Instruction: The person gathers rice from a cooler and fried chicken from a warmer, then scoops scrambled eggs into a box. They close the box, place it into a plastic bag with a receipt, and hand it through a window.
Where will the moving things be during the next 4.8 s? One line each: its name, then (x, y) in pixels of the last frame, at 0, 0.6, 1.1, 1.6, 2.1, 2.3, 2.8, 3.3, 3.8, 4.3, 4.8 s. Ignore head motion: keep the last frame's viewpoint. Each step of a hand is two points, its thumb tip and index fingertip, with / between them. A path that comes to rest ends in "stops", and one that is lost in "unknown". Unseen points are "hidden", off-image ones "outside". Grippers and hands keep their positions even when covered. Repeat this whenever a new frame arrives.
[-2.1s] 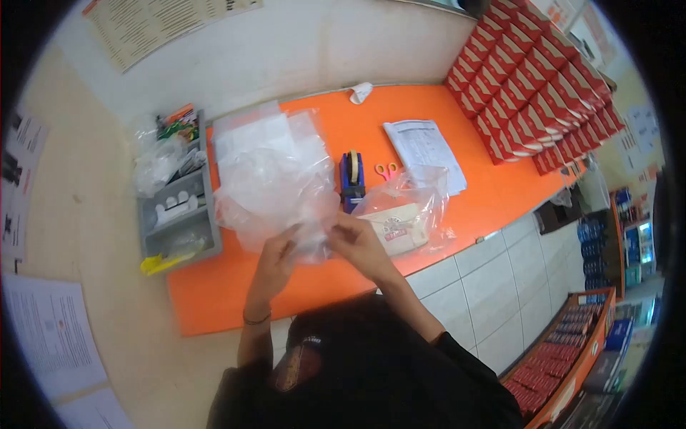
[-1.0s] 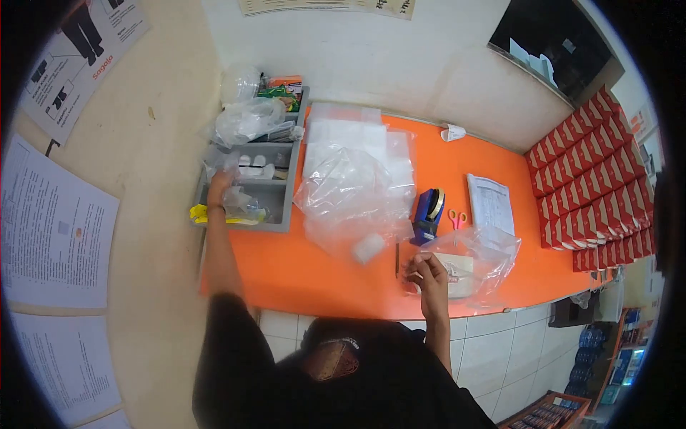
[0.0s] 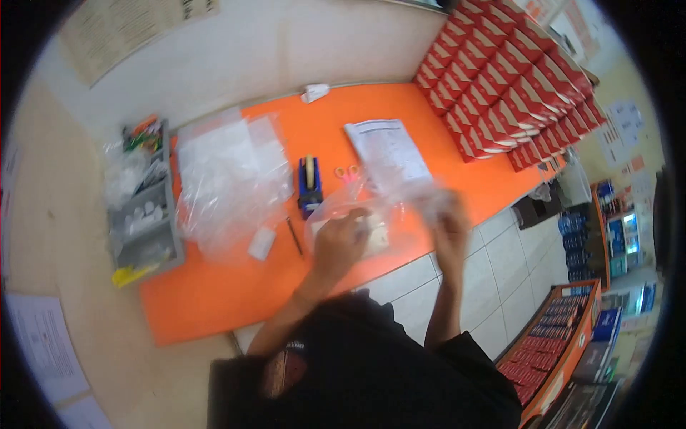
cream and red meal box: (367, 234) (367, 234) (367, 234) (367, 234) (367, 234) (367, 234) (353, 277) (316, 290) (210, 265) (230, 307) (214, 312)
clear plastic carrier bag: (375, 220) (390, 255) (369, 232) (384, 248) (375, 234) (380, 227) (379, 274) (348, 276) (218, 278) (228, 312) (215, 316)
wooden spoon: hidden hidden hidden hidden hidden hidden hidden hidden hidden (157, 217) (143, 211)
left hand: (365, 234)/(352, 204) (405, 254)/(405, 241) (408, 256)/(408, 244) (375, 259)/(373, 248) (388, 218)/(388, 209) (392, 210)/(393, 202) (393, 240)/(399, 225) (361, 251)/(365, 236) (240, 307)/(240, 299) (226, 310)/(211, 301) (212, 325)/(205, 315)
right hand: (427, 219)/(428, 206) (357, 261)/(355, 253) (363, 250)/(392, 211) (331, 240)/(341, 221) (348, 263)/(348, 240) (370, 275)/(371, 250) (379, 235)/(363, 224) (334, 253)/(315, 247) (231, 275)/(220, 264) (157, 205)/(159, 204) (152, 199)/(151, 197)

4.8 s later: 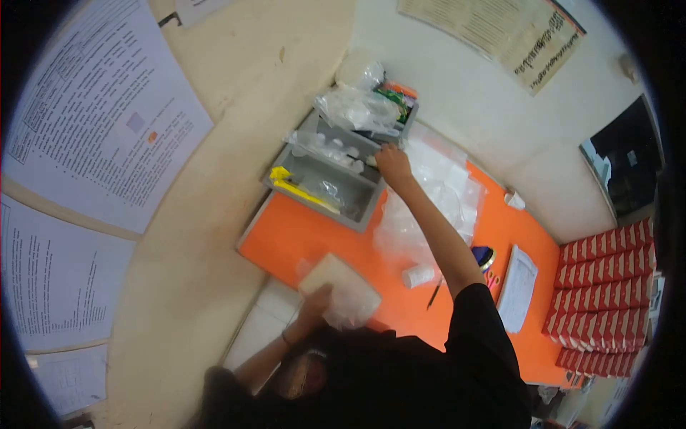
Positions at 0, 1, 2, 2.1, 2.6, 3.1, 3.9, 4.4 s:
cream and red meal box: (340, 290) (352, 289) (348, 283) (355, 284) stops
clear plastic carrier bag: (343, 296) (352, 292) (344, 294) (345, 292) (342, 288) (336, 289) (334, 283) (348, 269)
wooden spoon: (371, 161) (375, 182) (370, 173) stops
left hand: (343, 304)/(343, 290) (352, 299)/(353, 288) (353, 297)/(354, 284) (350, 296)/(349, 282) (349, 286)/(342, 280) (344, 288)/(342, 284) (346, 295)/(335, 276) (357, 300)/(349, 297)
right hand: (383, 160)/(382, 158) (392, 188)/(375, 175) (369, 286)/(366, 281) (368, 289)/(366, 283) (362, 296)/(357, 287) (354, 295)/(352, 278) (353, 292)/(349, 288) (355, 283)/(352, 283)

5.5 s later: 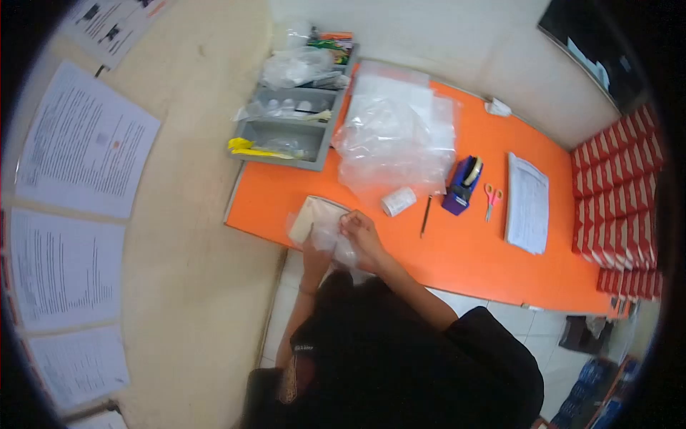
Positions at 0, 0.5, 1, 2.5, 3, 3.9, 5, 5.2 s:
cream and red meal box: (318, 221) (395, 254) (508, 265) (504, 262) (504, 262) (504, 262) (508, 279) (504, 263)
clear plastic carrier bag: (326, 231) (392, 264) (495, 268) (507, 266) (507, 266) (507, 266) (507, 263) (515, 258)
white paper receipt: (399, 201) (399, 201) (408, 207) (406, 265) (406, 265) (445, 268) (477, 266) (496, 254)
strip of clear tape: hidden hidden hidden (469, 230) (463, 246) (458, 291) hidden hidden
left hand: (338, 235)/(335, 227) (387, 251)/(379, 229) (412, 206)/(403, 192) (476, 201)/(467, 166) (469, 202)/(466, 200) (436, 220)/(442, 231) (493, 239)/(496, 232) (492, 233)/(496, 228)
right hand: (343, 218)/(344, 220) (417, 257)/(415, 241) (513, 275)/(523, 253) (468, 254)/(463, 257) (459, 287)/(458, 292) (467, 303)/(467, 306) (506, 271)/(526, 269) (541, 256)/(544, 250)

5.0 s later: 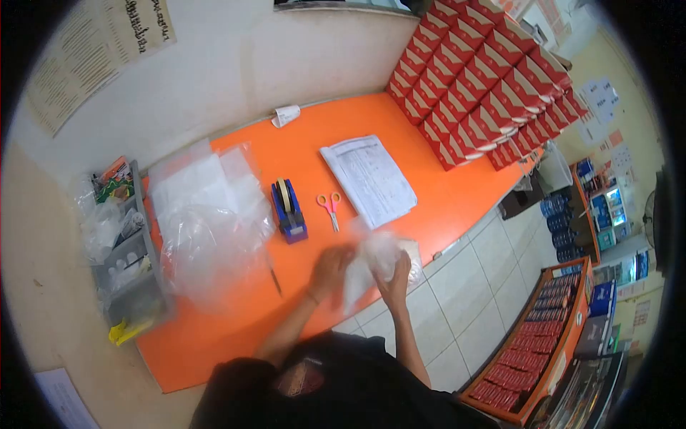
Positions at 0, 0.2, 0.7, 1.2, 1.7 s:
cream and red meal box: (397, 263) (382, 254) (328, 124) (315, 115) (315, 115)
clear plastic carrier bag: (384, 253) (387, 244) (328, 117) (309, 110) (309, 110)
white paper receipt: (356, 283) (362, 263) (316, 127) (296, 115) hidden
left hand: (351, 251)/(350, 241) (344, 250)/(346, 240) (344, 252)/(341, 242) (347, 251)/(346, 250) (566, 260)/(563, 260)
right hand: (386, 266)/(403, 249) (408, 229)/(408, 220) (336, 84)/(336, 78) (438, 244)/(439, 241) (403, 397)/(400, 398)

